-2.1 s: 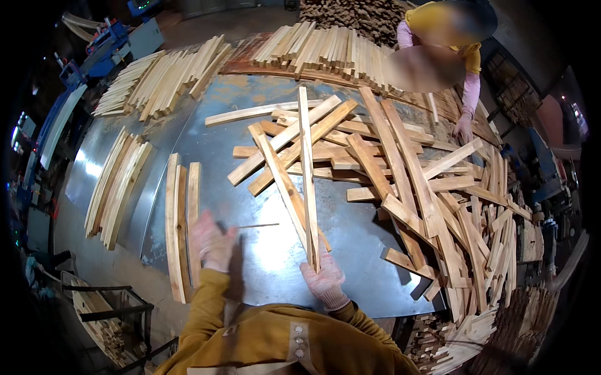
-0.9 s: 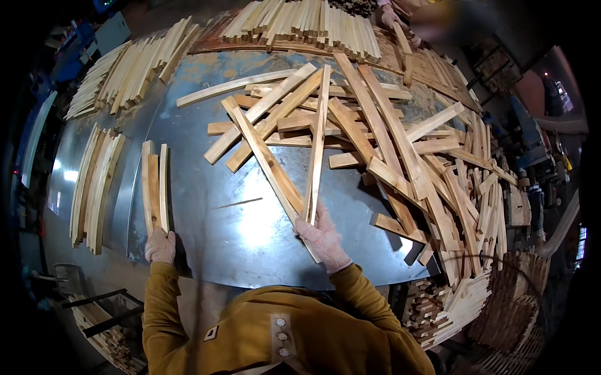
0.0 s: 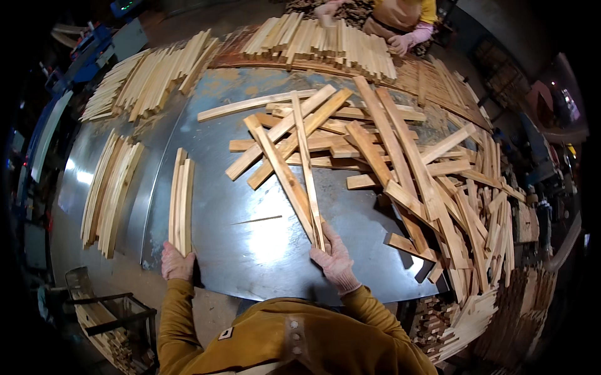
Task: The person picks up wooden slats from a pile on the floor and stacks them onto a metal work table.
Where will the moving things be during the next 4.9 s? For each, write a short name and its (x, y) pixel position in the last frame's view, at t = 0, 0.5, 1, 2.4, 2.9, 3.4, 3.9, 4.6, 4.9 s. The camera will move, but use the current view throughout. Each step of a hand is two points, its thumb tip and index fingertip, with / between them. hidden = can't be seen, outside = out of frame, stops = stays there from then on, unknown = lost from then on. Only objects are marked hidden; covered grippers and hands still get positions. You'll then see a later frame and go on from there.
pale wooden slat: (307, 167) (317, 160) (329, 166) (353, 212) (339, 181) (417, 160) hidden hidden hidden
bundle of wooden slats: (181, 206) (180, 225) stops
pale wooden slat: (284, 183) (284, 183) (284, 183) (284, 183) (284, 183) (284, 183) (273, 203) (247, 227) (205, 206)
orange-brown wooden slat: (290, 180) (290, 180) (290, 180) (290, 180) (290, 180) (290, 180) (290, 180) (283, 190) (242, 210)
left hand: (191, 256)/(170, 246) (279, 226)/(261, 208) (343, 213)/(339, 196) (293, 257)/(287, 235) (318, 247)/(311, 235) (336, 187)/(307, 161) (290, 213)/(278, 204) (246, 211)/(247, 214) (214, 223)/(198, 214)
right hand: (312, 251)/(323, 224) (350, 222)/(325, 219) (357, 244)/(346, 220) (378, 209)/(382, 180) (365, 215)/(367, 188) (405, 213)/(405, 198) (397, 131)/(418, 123) (298, 227)/(300, 210) (261, 264)/(256, 251)

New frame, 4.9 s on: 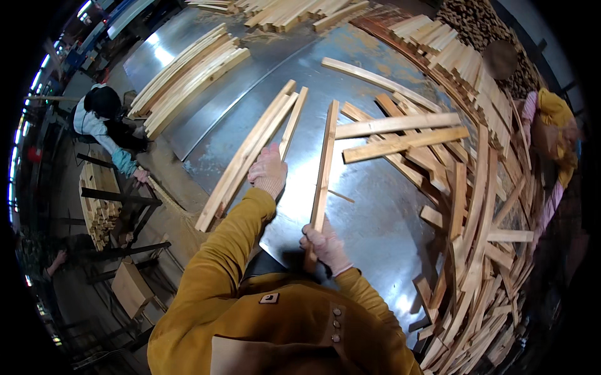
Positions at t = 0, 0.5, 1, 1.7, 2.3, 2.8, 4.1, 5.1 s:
bundle of wooden slats: (245, 152) (267, 141) (256, 150) stops
pale wooden slat: (285, 145) (269, 142) (265, 137) hidden hidden hidden hidden hidden
orange-brown wooden slat: (324, 173) (280, 143) (276, 139) hidden hidden hidden hidden hidden
pale wooden slat: (396, 124) (396, 124) (402, 133) (313, 129) (311, 143) (303, 163) (320, 36) (329, 19)
golden wooden slat: (406, 143) (406, 143) (405, 148) (327, 131) (313, 132) (347, 167) (353, 159) (344, 155)
long pale wooden slat: (383, 82) (383, 82) (383, 82) (376, 80) (390, 138) (339, 192) (363, 166) (352, 170)
left hand: (285, 166)/(273, 149) (257, 188)/(238, 155) (345, 164)/(350, 147) (302, 229)/(304, 216) (316, 216)/(297, 204) (284, 204)/(309, 218) (289, 79)/(284, 76) (282, 67)/(269, 57)
right hand: (307, 231)/(309, 217) (338, 170)/(364, 167) (366, 164)/(375, 166) (385, 92)/(392, 82) (379, 105)/(395, 92) (359, 173)/(341, 173) (339, 203)/(349, 194) (322, 208)/(345, 195)

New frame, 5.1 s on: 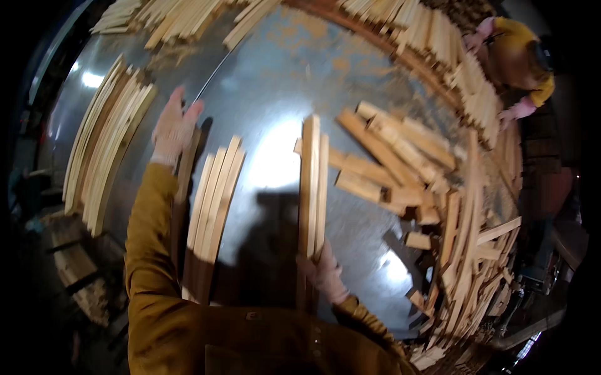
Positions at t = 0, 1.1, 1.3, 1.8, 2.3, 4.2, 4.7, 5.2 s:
bundle of wooden slats: (210, 216) (242, 125) (229, 173) (145, 177) (123, 172) stops
small bunch of wooden slats: hidden hidden hidden hidden hidden (315, 257) (241, 191) (234, 226)
tan wooden slat: hidden hidden hidden hidden hidden (465, 246) (438, 256) (370, 262)
left hand: (198, 102)/(180, 90) (144, 30)/(179, 12) (218, 185)/(215, 167) (145, 220)/(126, 212) (162, 212)/(142, 195) (315, 240)/(315, 234) (245, 224)/(213, 206) (341, 291)/(344, 278)
right hand: (299, 260)/(319, 236) (380, 123)/(316, 83) (237, 212)/(270, 174) (157, 234)/(169, 214) (404, 222)/(440, 210) (389, 268)/(426, 254) (416, 279)/(397, 255) (343, 309)/(347, 298)

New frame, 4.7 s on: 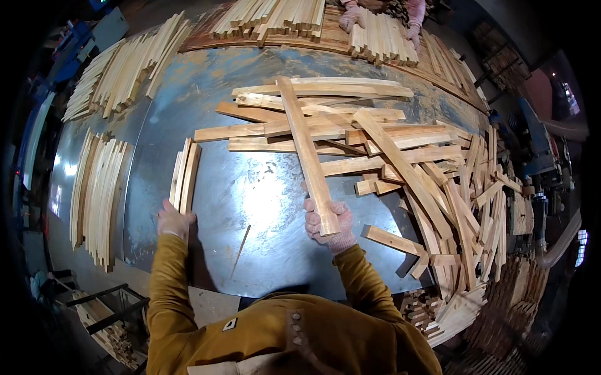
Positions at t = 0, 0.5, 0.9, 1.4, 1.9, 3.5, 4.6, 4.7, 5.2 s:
small bunch of wooden slats: (183, 187) (188, 210) stops
tan wooden slat: (306, 155) (241, 183) (158, 116) (158, 96) (163, 65) stops
yellowish wooden slat: (324, 91) (324, 91) (324, 91) (324, 91) (304, 98) (213, 209) (199, 213) (199, 213) (217, 221)
whitish wooden slat: hidden hidden hidden hidden hidden (292, 168) (227, 211) (212, 212) (250, 203)
light brown wooden slat: hidden hidden hidden hidden hidden (278, 133) (275, 131) (270, 164) (256, 197)
left hand: (187, 209)/(165, 202) (261, 237)/(274, 231) (160, 175)/(156, 181) (152, 139)/(145, 144) (315, 98)/(308, 77) (228, 208)/(223, 210) (229, 220)/(227, 217) (221, 220)/(216, 217) (248, 250)/(226, 235)
right hand: (339, 206)/(307, 188) (269, 256)/(261, 239) (292, 223)/(287, 200) (278, 178)/(272, 148) (283, 184)/(294, 171) (273, 242)/(273, 238) (256, 135)/(261, 141) (260, 188)/(263, 189) (255, 241)/(254, 230)

